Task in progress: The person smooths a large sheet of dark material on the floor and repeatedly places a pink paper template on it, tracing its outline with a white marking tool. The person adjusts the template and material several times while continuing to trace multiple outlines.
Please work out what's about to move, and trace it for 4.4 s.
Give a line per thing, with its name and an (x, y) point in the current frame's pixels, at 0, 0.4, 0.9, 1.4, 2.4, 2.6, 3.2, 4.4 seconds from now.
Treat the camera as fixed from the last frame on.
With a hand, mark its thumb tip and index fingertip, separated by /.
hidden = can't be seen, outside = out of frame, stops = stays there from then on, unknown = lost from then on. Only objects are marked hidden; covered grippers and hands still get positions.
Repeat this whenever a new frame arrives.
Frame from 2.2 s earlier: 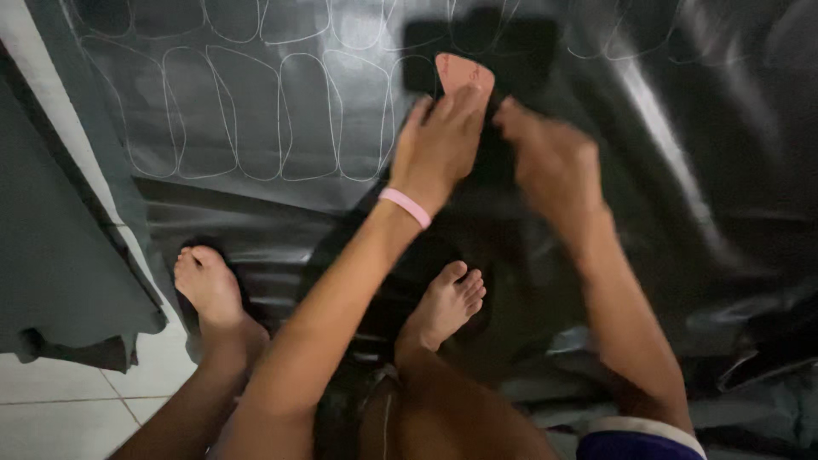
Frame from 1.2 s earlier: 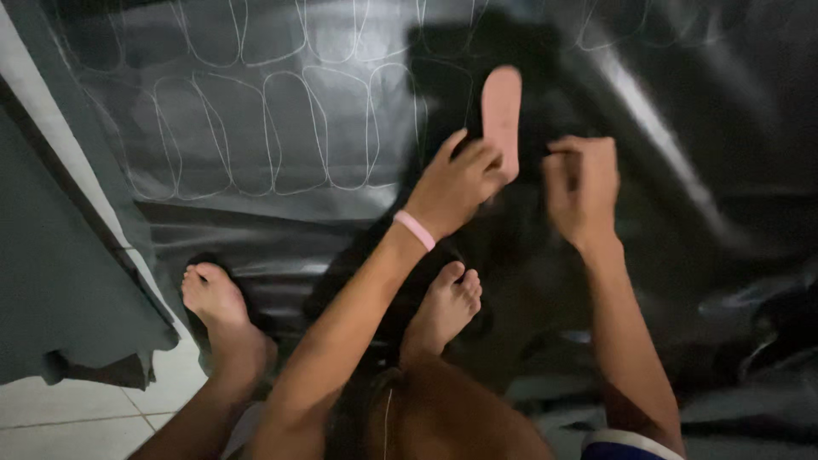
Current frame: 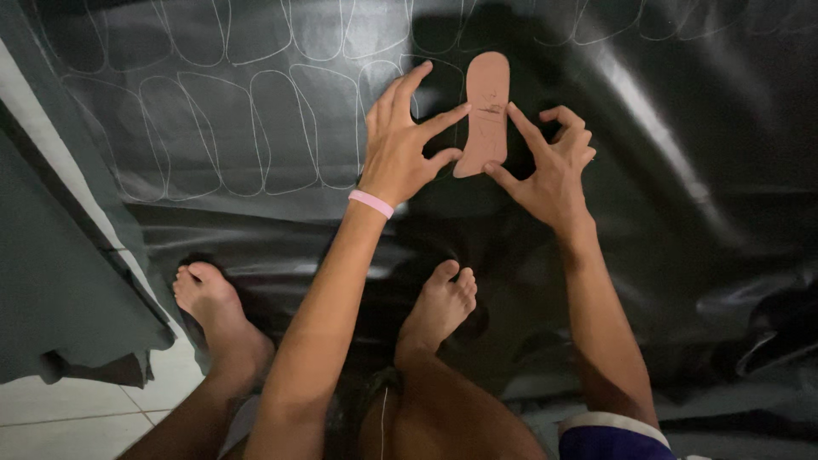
pink paper template: (486, 115) (487, 112) (489, 110) (488, 112) (550, 77) (542, 109) (536, 110) (534, 106)
thin white marking pen: hidden hidden hidden (510, 153) (612, 145) hidden hidden hidden
left hand: (462, 161)/(470, 112) (482, 150)/(492, 113) (472, 166)/(488, 154) (480, 136)/(495, 105) (518, 115)/(536, 88) (531, 213)/(538, 173) (510, 145)/(523, 106) (520, 152)/(538, 111)
right hand: (482, 175)/(510, 114) (544, 116)/(550, 85) (487, 158)/(478, 151) (539, 175)/(521, 156) (624, 156)/(616, 153) (559, 164)/(588, 120) (532, 174)/(560, 114) (551, 172)/(533, 161)

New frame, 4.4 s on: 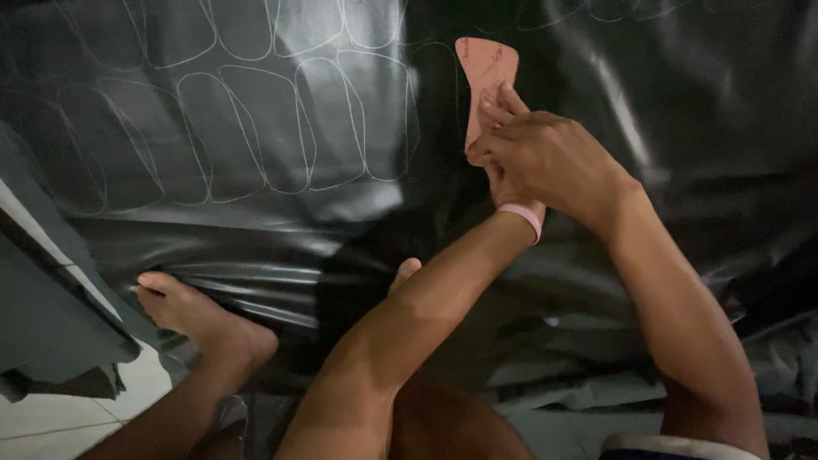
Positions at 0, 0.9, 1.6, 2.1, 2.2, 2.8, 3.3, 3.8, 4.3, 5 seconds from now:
pink paper template: (487, 96) (482, 79) (490, 103) (541, 99) (537, 99) (536, 98) (536, 88) (534, 97) (532, 100) (536, 89)
thin white marking pen: hidden (524, 77) (523, 132) hidden hidden hidden hidden (513, 162) (517, 152) (586, 62)
left hand: (475, 145)/(492, 100) (497, 111)/(497, 85) (481, 111)/(501, 45) (533, 174)/(534, 140) (511, 138)/(515, 109) (509, 144)/(522, 102) (522, 130)/(536, 82) (520, 152)/(545, 119) (514, 151)/(548, 119) (564, 119)/(554, 82)
right hand: (501, 168)/(482, 156) (542, 125)/(530, 94) (562, 157)/(545, 153) (541, 163)/(567, 103) (539, 157)/(565, 104) (529, 167)/(560, 104) (568, 131)/(591, 86) (543, 174)/(526, 159) (551, 156)/(521, 151) (624, 108)/(602, 85)

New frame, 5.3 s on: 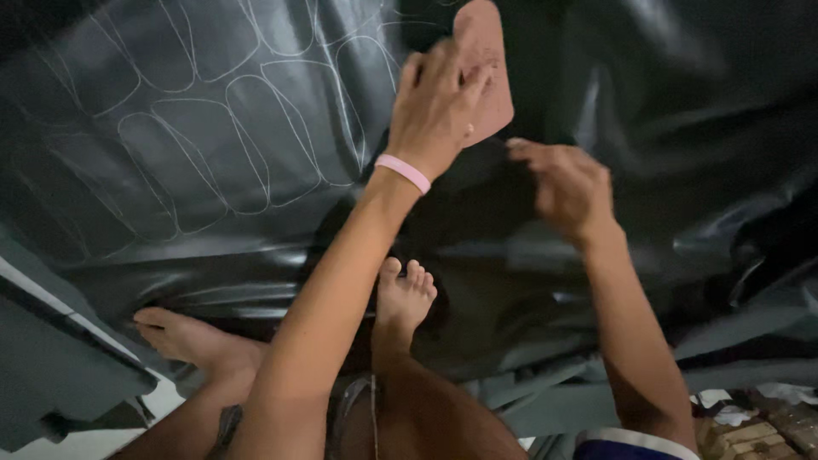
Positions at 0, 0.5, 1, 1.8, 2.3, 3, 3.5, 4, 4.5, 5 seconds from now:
pink paper template: (484, 74) (483, 77) (537, 114) (551, 77) (540, 60) (538, 57) (519, 55) (525, 48) (532, 48) (540, 58)
thin white marking pen: (504, 142) (543, 109) hidden hidden (671, 82) (669, 81) (522, 125) (543, 66) outside (545, 136)
left hand: (467, 120)/(482, 70) (464, 119)/(477, 64) (497, 242)/(500, 215) (505, 88)/(496, 48) (513, 106)/(514, 58) (529, 103)/(514, 59) (561, 96)/(548, 58) (525, 106)/(534, 72) (564, 67)/(547, 47) (524, 67)/(529, 41)
right hand: (532, 160)/(513, 155) (570, 133)/(557, 124) outside/(685, 441) (546, 136)/(578, 66) (543, 125)/(563, 51) (542, 124)/(565, 51) (559, 127)/(538, 121) (562, 81)/(558, 83) outside (595, 156)/(570, 148)

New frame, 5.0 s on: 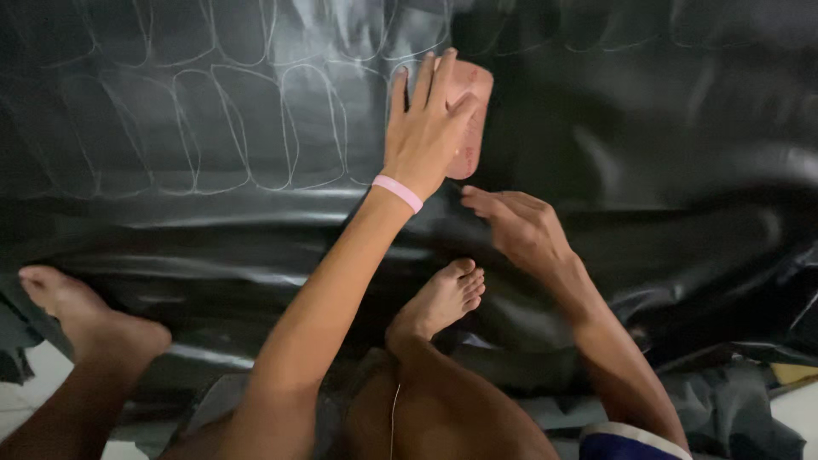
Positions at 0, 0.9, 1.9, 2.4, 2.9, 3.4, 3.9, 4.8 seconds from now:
pink paper template: (467, 120) (528, 124) (516, 121) (515, 115) (511, 116) (517, 116) (517, 121) (411, 47)
thin white marking pen: (456, 187) hidden (616, 176) (551, 176) (485, 176) (556, 76) (494, 188) (609, 211)
left hand: (455, 124)/(463, 103) (517, 203)/(505, 182) (488, 162)/(498, 122) (500, 156)/(516, 126) (510, 166)/(523, 136) (521, 148)/(526, 123) (494, 152)/(520, 114) (397, 73)/(399, 64)
right hand: (496, 215)/(473, 202) (527, 181)/(556, 125) (503, 177)/(538, 122) (599, 120)/(598, 99) (518, 185)/(494, 176) (589, 99)/(572, 86) (524, 210)/(508, 203) (626, 216)/(615, 215)

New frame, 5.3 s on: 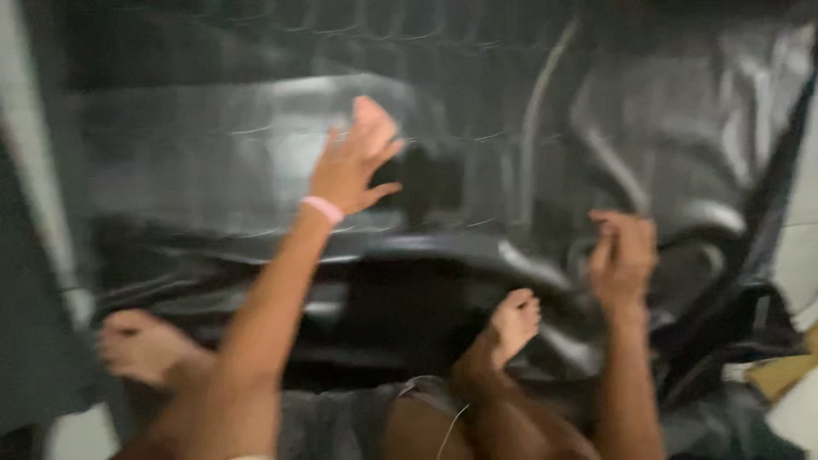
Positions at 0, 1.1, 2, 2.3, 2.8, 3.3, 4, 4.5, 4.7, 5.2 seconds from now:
pink paper template: (372, 128) (272, 261) (221, 249) (217, 241) (210, 241) (218, 242) (220, 239) (211, 240) stops
thin white marking pen: hidden hidden hidden (296, 252) (305, 243) (424, 235) (350, 248) (293, 258) stops
left hand: (396, 193)/(396, 142) (313, 293)/(298, 256) (196, 281)/(174, 221) (198, 281)/(188, 226) (196, 280)/(187, 223) (201, 280)/(197, 226) (204, 279)/(197, 226) (198, 280)/(191, 227) stops
right hand: (610, 225)/(599, 220) (539, 425)/(552, 417) (236, 286)/(236, 231) (224, 280)/(227, 225) (235, 246)/(244, 202) (380, 194)/(399, 174) (310, 247)/(324, 215) (220, 282)/(226, 230) stops

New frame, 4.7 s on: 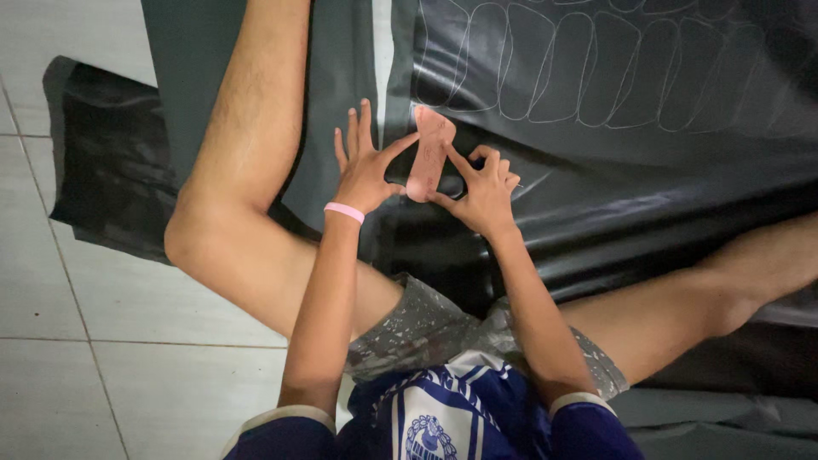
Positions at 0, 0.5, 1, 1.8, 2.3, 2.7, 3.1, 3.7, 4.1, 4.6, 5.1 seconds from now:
pink paper template: (428, 155) (428, 155) (437, 145) (431, 152) (435, 151) (434, 153) (481, 122) (473, 167) (472, 163) (471, 161) (471, 156)
thin white marking pen: (519, 187) (518, 187) (483, 159) (418, 107) (430, 199) (423, 204) (513, 168) (557, 200) (560, 195) (559, 194) (439, 201)
left hand: (405, 197)/(415, 138) (403, 201)/(414, 142) (450, 187)/(457, 157) (434, 179)/(449, 153) (427, 156)/(441, 130) (421, 183)/(437, 136) (456, 148)/(456, 141) (432, 173)/(430, 159) (444, 196)/(456, 159) (442, 190)/(454, 163) (462, 200)/(480, 170)
right hand: (429, 202)/(448, 148) (429, 202)/(447, 150) (435, 181)/(423, 163) (445, 113)/(432, 104) (453, 221)/(434, 198) (446, 219)/(429, 204) (527, 174)/(519, 174) (474, 207)/(495, 156) (471, 204)/(493, 155) (473, 203)/(495, 154) (457, 202)/(448, 197)

